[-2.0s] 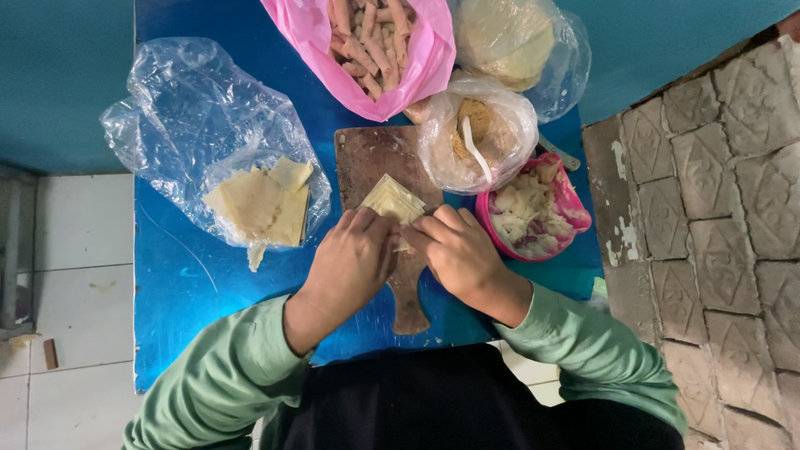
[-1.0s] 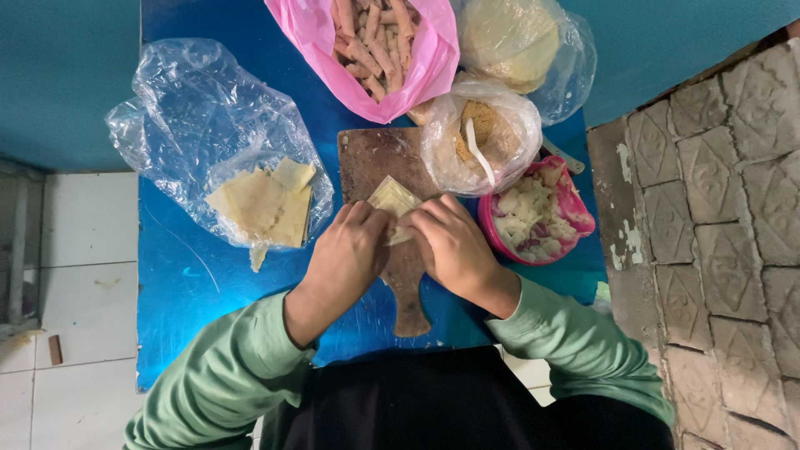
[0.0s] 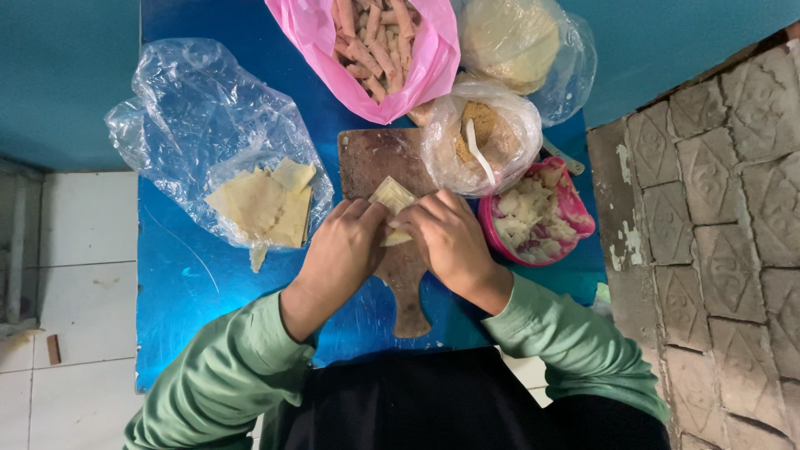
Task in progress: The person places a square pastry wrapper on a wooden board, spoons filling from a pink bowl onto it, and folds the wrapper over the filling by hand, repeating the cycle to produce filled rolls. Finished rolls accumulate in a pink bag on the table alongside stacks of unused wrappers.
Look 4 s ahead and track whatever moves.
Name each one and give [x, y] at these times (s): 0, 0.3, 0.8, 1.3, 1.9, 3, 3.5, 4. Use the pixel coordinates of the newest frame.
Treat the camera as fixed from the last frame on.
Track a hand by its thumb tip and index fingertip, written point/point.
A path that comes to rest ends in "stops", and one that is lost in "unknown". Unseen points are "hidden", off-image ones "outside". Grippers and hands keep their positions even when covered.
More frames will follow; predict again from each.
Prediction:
pale yellow pastry wrapper: [392, 207] [392, 204] [389, 197] [392, 179] [399, 130] hidden hidden hidden
left hand: [380, 238]/[385, 220] [381, 225]/[383, 216] [377, 218]/[378, 211] [377, 215]/[367, 191] [378, 137]/[382, 129] outside outside [465, 388]/[467, 358]
right hand: [405, 226]/[401, 221] [404, 213]/[403, 209] [414, 219]/[397, 202] [413, 184]/[402, 159] [428, 202]/[422, 175] [472, 214]/[472, 188] [495, 261]/[507, 242] [495, 257]/[519, 242]

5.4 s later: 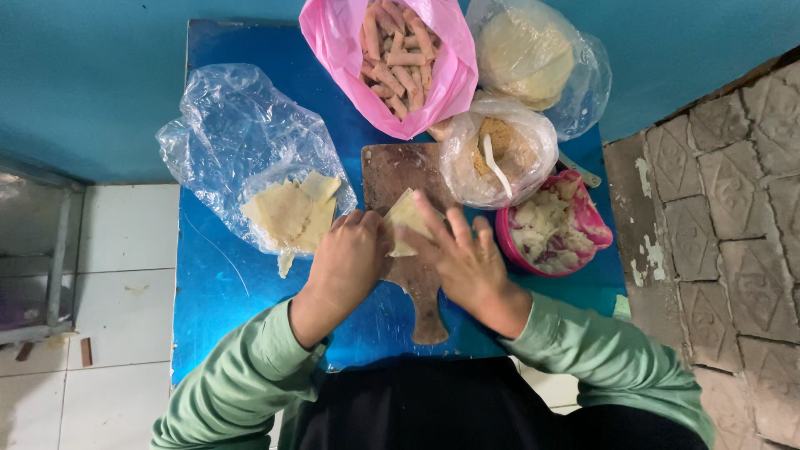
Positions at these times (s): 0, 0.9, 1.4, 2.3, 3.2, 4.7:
white plastic spoon: [492, 164] [492, 164] [492, 164] [492, 164] [500, 150] [449, 213]
left hand: [386, 245]/[377, 234] [385, 244]/[378, 233] [386, 245]/[378, 233] [383, 245]/[376, 233] [384, 235]/[375, 217] [389, 236]/[382, 214]
right hand: [439, 244]/[400, 219] [448, 230]/[411, 214] [451, 237]/[419, 216] [475, 262]/[440, 244] [508, 153]/[505, 143] [485, 209]/[477, 202]

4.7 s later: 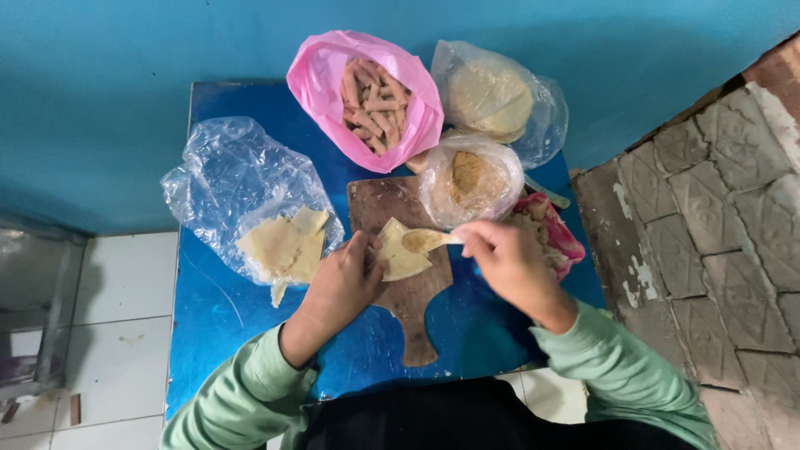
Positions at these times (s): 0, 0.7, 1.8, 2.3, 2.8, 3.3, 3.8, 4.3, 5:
white plastic spoon: [434, 240] [490, 173] [464, 193] stops
pale yellow pastry wrapper: [399, 252] [402, 249] [400, 248] [398, 249] [400, 245] [397, 242] [396, 244] [396, 237] [394, 234]
left hand: [379, 266]/[371, 246] [396, 263]/[392, 241] [395, 266]/[391, 248] [395, 271]/[399, 259] [396, 267]/[392, 257] [389, 262]/[391, 253] [387, 258]/[380, 252] [384, 262]/[385, 250] [379, 252]/[386, 239]
right hand: [468, 234]/[460, 229] [512, 197]/[504, 175] [421, 261]/[417, 250] [411, 269]/[412, 251] [411, 265]/[412, 259] [415, 259]/[406, 252] [405, 254]/[408, 252] [405, 257]/[401, 252] [411, 244]/[401, 236]

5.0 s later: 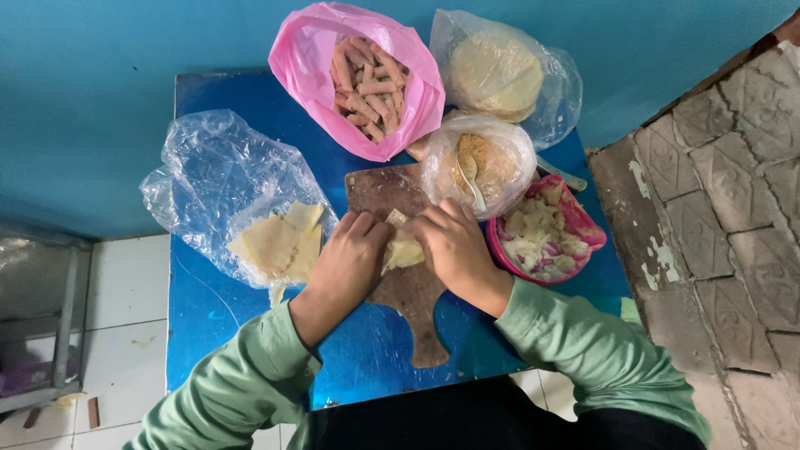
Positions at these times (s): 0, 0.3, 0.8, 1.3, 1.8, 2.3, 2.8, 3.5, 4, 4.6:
white plastic spoon: [471, 179] [471, 179] [471, 179] [471, 179] [471, 179] [469, 173] [481, 160] [473, 188] [415, 237] [417, 235]
pale yellow pastry wrapper: [398, 226] [397, 219] [401, 209] [375, 106] hidden hidden hidden hidden hidden hidden
left hand: [384, 246]/[390, 232] [380, 240]/[389, 219] [385, 238]/[387, 207] [354, 128]/[361, 114] [370, 234]/[364, 230] [373, 252]/[365, 243] [379, 249]/[372, 243] [384, 259]/[373, 237] [381, 256]/[374, 233] [382, 253]/[377, 229]
right hand: [417, 236]/[406, 228] [415, 244]/[400, 224] [428, 211]/[412, 185] [429, 213]/[427, 182] [482, 193]/[484, 182] [466, 198]/[484, 197] [499, 163]/[495, 156] [517, 182]/[504, 179] [467, 241]/[445, 233] [469, 240]/[445, 232]

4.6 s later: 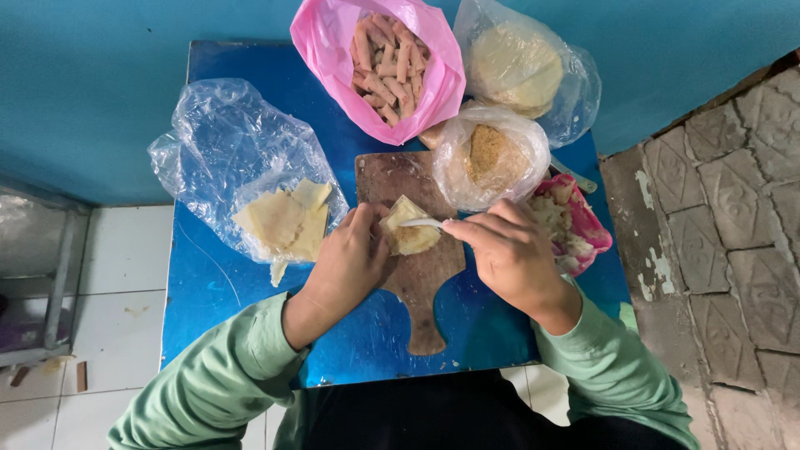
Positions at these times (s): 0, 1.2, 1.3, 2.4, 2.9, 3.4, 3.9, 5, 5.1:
white plastic spoon: [421, 222] [493, 165] stops
pale yellow pastry wrapper: [408, 228] [410, 225] [409, 225] [406, 221] [406, 220] [405, 219] [405, 214] stops
left hand: [383, 238]/[380, 213] [398, 244]/[396, 224] [398, 245]/[396, 224] [396, 245]/[400, 231] [400, 263]/[397, 235] [394, 232]/[389, 223] [391, 240]/[393, 229] [391, 227]/[390, 216] [389, 229]/[391, 215]
right hand: [472, 232]/[449, 222] [430, 239]/[431, 229] [430, 239]/[432, 228] [417, 239]/[419, 233] [426, 240]/[417, 233] [416, 230]/[417, 226] [425, 233]/[411, 226] [418, 222]/[411, 214] [415, 220]/[411, 213]

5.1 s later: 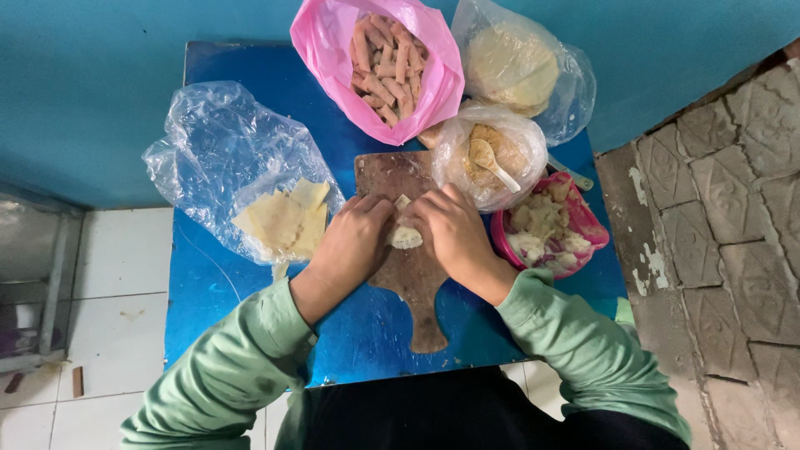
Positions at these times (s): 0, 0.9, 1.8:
pale yellow pastry wrapper: [402, 210] [409, 186] hidden
left hand: [389, 229]/[390, 214] [394, 220]/[383, 184] [386, 96]/[386, 32]
right hand: [414, 219]/[411, 213] [432, 191]/[416, 163] [490, 169]/[500, 161]

